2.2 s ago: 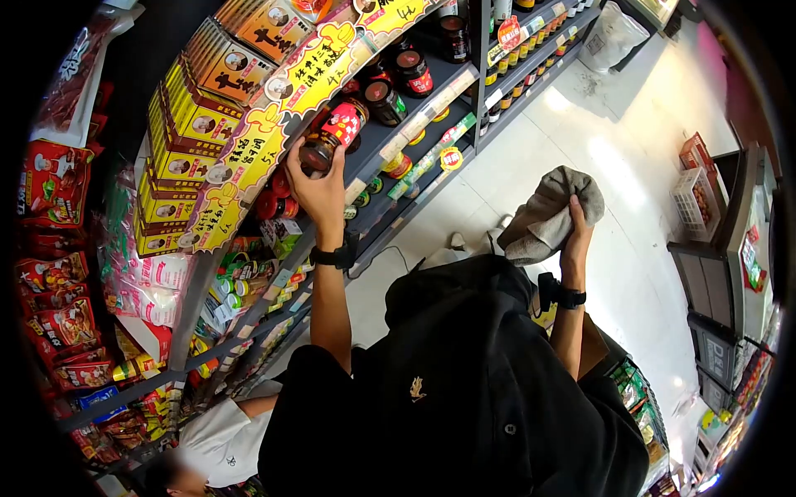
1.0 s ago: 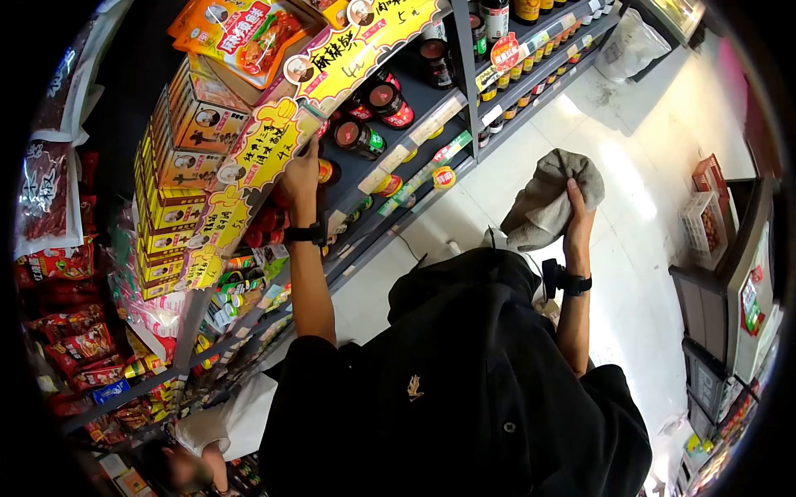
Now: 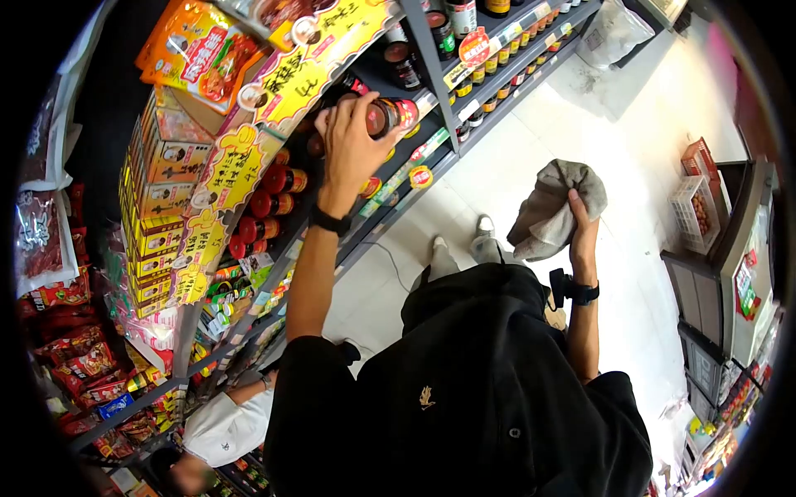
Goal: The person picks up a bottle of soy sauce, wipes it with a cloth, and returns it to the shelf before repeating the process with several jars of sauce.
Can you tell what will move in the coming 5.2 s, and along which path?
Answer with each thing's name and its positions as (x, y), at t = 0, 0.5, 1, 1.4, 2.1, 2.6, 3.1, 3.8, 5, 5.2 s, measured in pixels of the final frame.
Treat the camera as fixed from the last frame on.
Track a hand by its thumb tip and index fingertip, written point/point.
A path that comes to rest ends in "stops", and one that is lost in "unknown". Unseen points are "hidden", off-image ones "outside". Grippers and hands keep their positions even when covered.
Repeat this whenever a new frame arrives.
gray cloth: (555, 209) (601, 198) (581, 182) (564, 174) (514, 217) (472, 251) (491, 244) (515, 236) (486, 263) (484, 264)
dark sauce jar with red label: (389, 117) (379, 88) stops
dark sauce jar with red label: (358, 116) (358, 116) (358, 116) (354, 113) (352, 141) (286, 219) (287, 173) hidden hidden hidden
left hand: (391, 125)/(370, 93) (388, 85)/(361, 56) (389, 81)/(363, 58) (368, 109)/(339, 89) (356, 153)/(317, 133) (285, 235)/(247, 229) (294, 188)/(261, 184) (298, 144)/(295, 140) (294, 127)/(286, 108) (285, 170)/(276, 161)
right hand: (567, 189)/(568, 175) (628, 181)/(617, 172) (607, 161)/(596, 153) (584, 151)/(576, 144) (543, 196)/(540, 183) (499, 232)/(499, 214) unknown

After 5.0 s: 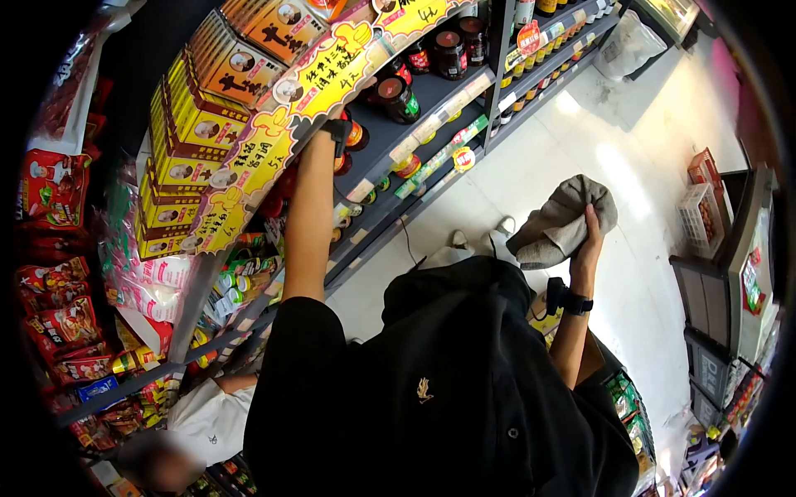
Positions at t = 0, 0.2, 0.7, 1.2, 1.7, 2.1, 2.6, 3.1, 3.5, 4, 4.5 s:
gray cloth: (561, 221) (559, 222) (548, 219) (553, 225) (578, 214) (604, 183) (605, 173) (609, 164) (612, 175) (607, 166) (601, 165)
dark sauce jar with red label: (449, 53) (449, 53) (449, 53) (449, 53) (449, 53) (449, 53) (449, 53) (453, 49) (433, 71) (421, 79) (423, 78)
dark sauce jar with green label: (398, 98) (398, 98) (398, 98) (398, 98) (399, 96) (387, 107) (383, 111) (389, 111) stops
left hand: (363, 76)/(354, 59) (356, 112)/(341, 105) (349, 124)/(333, 111) (348, 130)/(334, 107) (415, 89)/(374, 76) (399, 103)/(364, 85) (395, 107)/(359, 89) (469, 44)/(441, 24) (443, 70)/(425, 46) (420, 82)/(411, 56) (415, 83)/(411, 54)
right hand: (591, 203)/(583, 194) (589, 203)/(581, 194) (576, 197)/(570, 189) (582, 205)/(576, 195) (606, 192)/(599, 184) (625, 158)/(620, 154) (624, 148)/(618, 147) (626, 141)/(619, 139) (629, 153)/(622, 150) (624, 144)/(617, 141) (616, 141)/(609, 138)

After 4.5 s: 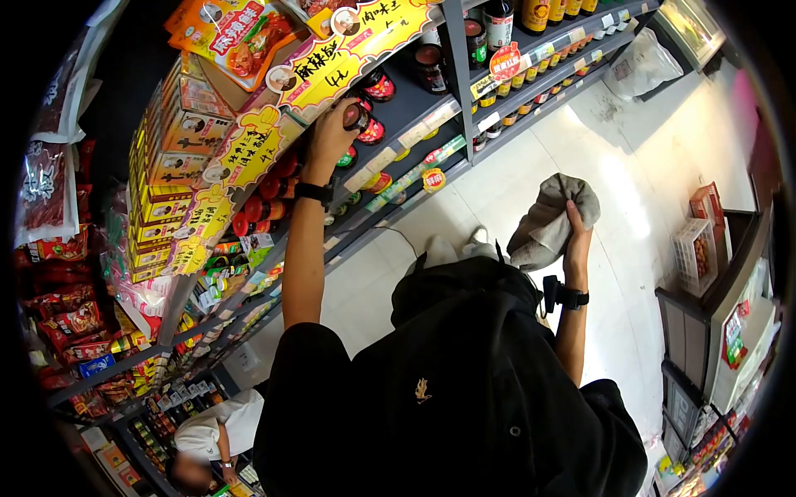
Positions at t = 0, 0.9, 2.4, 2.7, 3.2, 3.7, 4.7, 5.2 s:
gray cloth: (551, 221) (545, 224) (528, 230) (518, 246) (518, 255) (519, 263) (514, 251) (523, 248)
dark sauce jar with red and white label: (432, 67) (432, 63) (399, 97) (395, 100) stops
left hand: (358, 126)/(354, 95) (437, 76)/(420, 40) (403, 89)/(395, 60) (405, 90)/(387, 74) (398, 99)/(389, 81) (353, 128)/(349, 89) (360, 124)/(358, 87) (448, 131)/(444, 110)
right hand: (571, 198)/(570, 189) (569, 201)/(569, 190) (547, 209)/(550, 195) (540, 225)/(545, 211) (540, 238)/(545, 223) (542, 247)/(548, 232) (538, 234)/(541, 221) (548, 231)/(551, 218)

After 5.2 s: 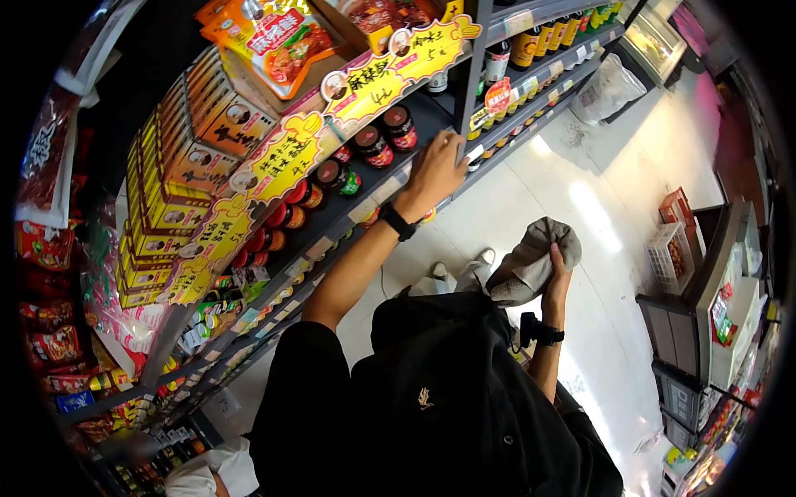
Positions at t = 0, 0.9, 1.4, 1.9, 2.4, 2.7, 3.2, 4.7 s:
gray cloth: (532, 261) (457, 221) (362, 288) (339, 301) (356, 282) (367, 277) (379, 291) (384, 302)
dark sauce jar with green label: hidden hidden hidden hidden hidden hidden (485, 73) (447, 100)
left hand: (465, 156)/(461, 137) (437, 201)/(429, 184) (368, 283)/(357, 258) (343, 303)/(338, 283) (362, 284)/(358, 258) (374, 278)/(370, 253) (386, 292)/(379, 276) (389, 296)/(379, 285)
right hand: (555, 241)/(553, 232) (466, 169)/(465, 160) (335, 191)/(318, 161) (329, 178)/(337, 141) (339, 171)/(337, 144) (341, 170)/(339, 144) (481, 80)/(491, 57) (467, 91)/(456, 78)

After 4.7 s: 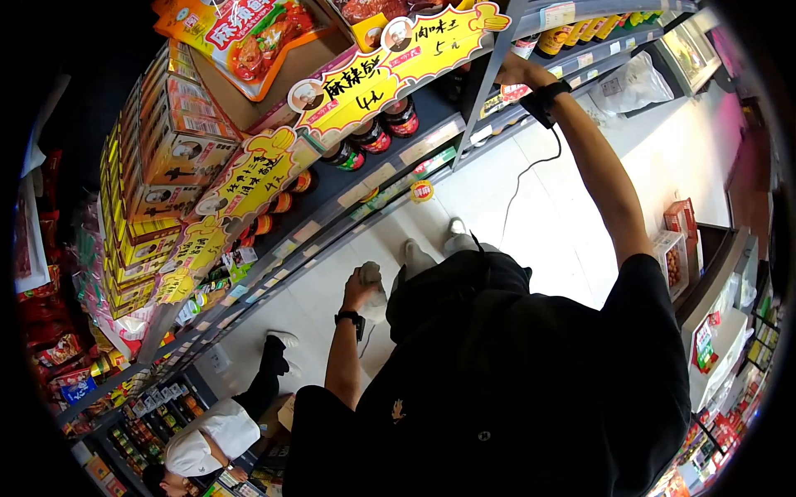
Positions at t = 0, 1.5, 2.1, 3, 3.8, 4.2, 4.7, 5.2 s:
gray cloth: (372, 285) (350, 299) (351, 296) (354, 295) (356, 293) (354, 292) (341, 270) (391, 259)
dark sauce jar with green label: (458, 84) (439, 94) (435, 97) (430, 101) stops
left hand: (377, 279)/(367, 266) (355, 297)/(346, 283) (357, 293)/(348, 281) (361, 295)/(352, 280) (362, 293)/(353, 279) (360, 290)/(352, 275) (346, 272)/(329, 248) (356, 247)/(357, 226)
right hand: (482, 77)/(471, 60) (417, 60)/(418, 43) (414, 62)/(416, 45) (413, 67)/(417, 49) (411, 69)/(418, 51) (411, 71)/(404, 51) (381, 231)/(379, 200) (391, 263)/(394, 224)

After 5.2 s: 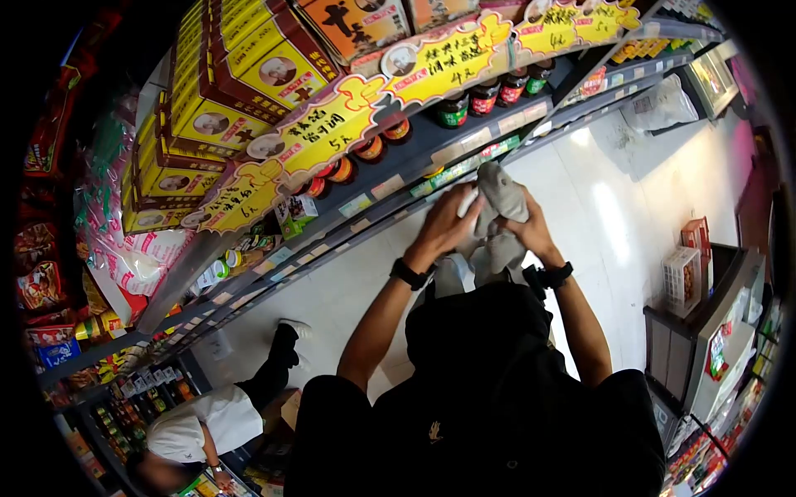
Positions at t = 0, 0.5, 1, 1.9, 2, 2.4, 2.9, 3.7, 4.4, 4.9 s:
gray cloth: (498, 217) (565, 246) (565, 260) (392, 288) (392, 290) (394, 322) (378, 288) (364, 304) (368, 293) (356, 321)
red-lidded jar with yellow label: (396, 129) (396, 121) (398, 121) (358, 266) (356, 252) (359, 269) (345, 233) (342, 230) (351, 228) (392, 277)
left hand: (478, 193)/(472, 176) (422, 114)/(394, 94) (426, 133)/(382, 102) (348, 306)/(305, 264) (319, 286)/(308, 245) (312, 304)/(314, 258) (333, 281)/(322, 231) (308, 319)/(281, 237) (330, 299)/(320, 236) (377, 325)/(347, 272)
right hand: (499, 220)/(504, 181) (564, 251)/(574, 218) (566, 268)/(576, 232) (379, 276)/(393, 241) (371, 303)/(402, 258) (369, 338)/(391, 293) (369, 284)/(390, 233) (351, 304)/(373, 249) (359, 288)/(374, 248) (340, 320)/(358, 275)

